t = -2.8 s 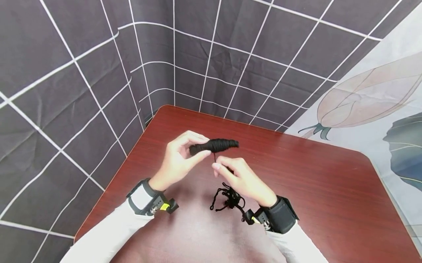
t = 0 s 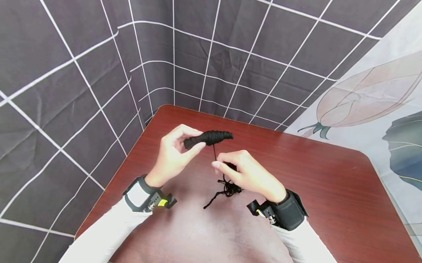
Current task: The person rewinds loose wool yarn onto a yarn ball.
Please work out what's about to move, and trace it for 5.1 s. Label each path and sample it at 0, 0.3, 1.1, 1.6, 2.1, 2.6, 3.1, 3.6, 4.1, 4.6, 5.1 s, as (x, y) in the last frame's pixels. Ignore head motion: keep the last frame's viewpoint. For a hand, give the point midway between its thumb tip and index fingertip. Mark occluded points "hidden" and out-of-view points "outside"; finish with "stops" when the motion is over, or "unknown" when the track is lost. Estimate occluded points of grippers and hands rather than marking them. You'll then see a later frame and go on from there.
black wool yarn ball with loose strand: (210, 137) (219, 165) (224, 175) (212, 143) (218, 143) (227, 180) (218, 162) (211, 136) (215, 138) (223, 163) (221, 179)
left hand: (206, 142) (214, 163) (217, 168) (211, 147) (211, 146) (217, 174) (214, 163) (207, 143) (206, 144) (213, 163) (214, 173)
right hand: (219, 168) (232, 147) (231, 148) (226, 163) (222, 166) (231, 157) (230, 159) (220, 171) (218, 164) (227, 156) (230, 155)

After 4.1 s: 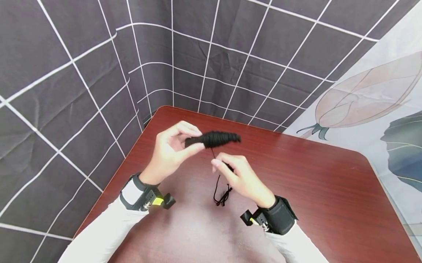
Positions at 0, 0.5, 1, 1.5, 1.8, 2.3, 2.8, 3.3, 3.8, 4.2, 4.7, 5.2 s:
black wool yarn ball with loose strand: (214, 140) (222, 165) (220, 181) (213, 149) (223, 158) (221, 176) (218, 175) (210, 146) (206, 132) (224, 186) (212, 160) (212, 139)
left hand: (205, 146) (212, 165) (213, 174) (210, 153) (213, 158) (213, 169) (212, 169) (207, 151) unknown
right hand: (217, 166) (226, 157) (229, 157) (226, 162) (225, 161) (232, 156) (231, 159) (230, 162) (225, 165) (231, 155) (224, 164) (223, 170)

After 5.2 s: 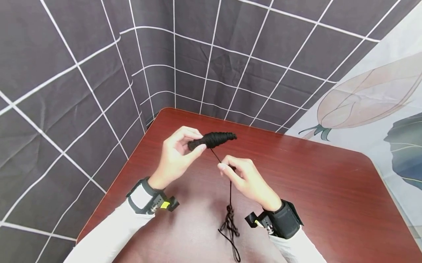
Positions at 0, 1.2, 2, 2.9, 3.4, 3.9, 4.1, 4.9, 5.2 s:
black wool yarn ball with loose strand: (213, 140) (223, 145) (218, 141) (212, 160) (213, 150) (216, 158) (208, 141) (214, 174) (209, 147)
left hand: (206, 145) (214, 150) (210, 148) (207, 160) (209, 150) (215, 160) (211, 148) (216, 172) (210, 152)
right hand: (224, 170) (224, 171) (221, 173) (232, 164) (225, 183) (230, 160) (224, 174) (228, 166) (222, 171)

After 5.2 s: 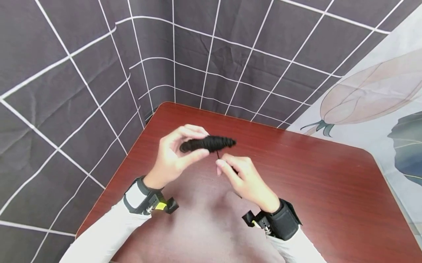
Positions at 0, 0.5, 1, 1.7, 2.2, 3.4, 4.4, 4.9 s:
black wool yarn ball with loose strand: (210, 144) (214, 161) (216, 175) (212, 164) (218, 174) (220, 169) (210, 138) (218, 163)
left hand: (210, 150) (213, 163) (214, 170) (212, 165) (217, 170) (218, 164) (213, 143) (217, 162)
right hand: (222, 169) (228, 163) (234, 159) (234, 158) (229, 160) (230, 156) (219, 162) unknown

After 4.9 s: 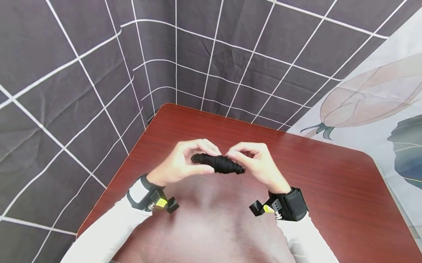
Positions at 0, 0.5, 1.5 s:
black wool yarn ball with loose strand: (219, 164) (216, 141) (222, 169)
left hand: (218, 162) (216, 145) (223, 168)

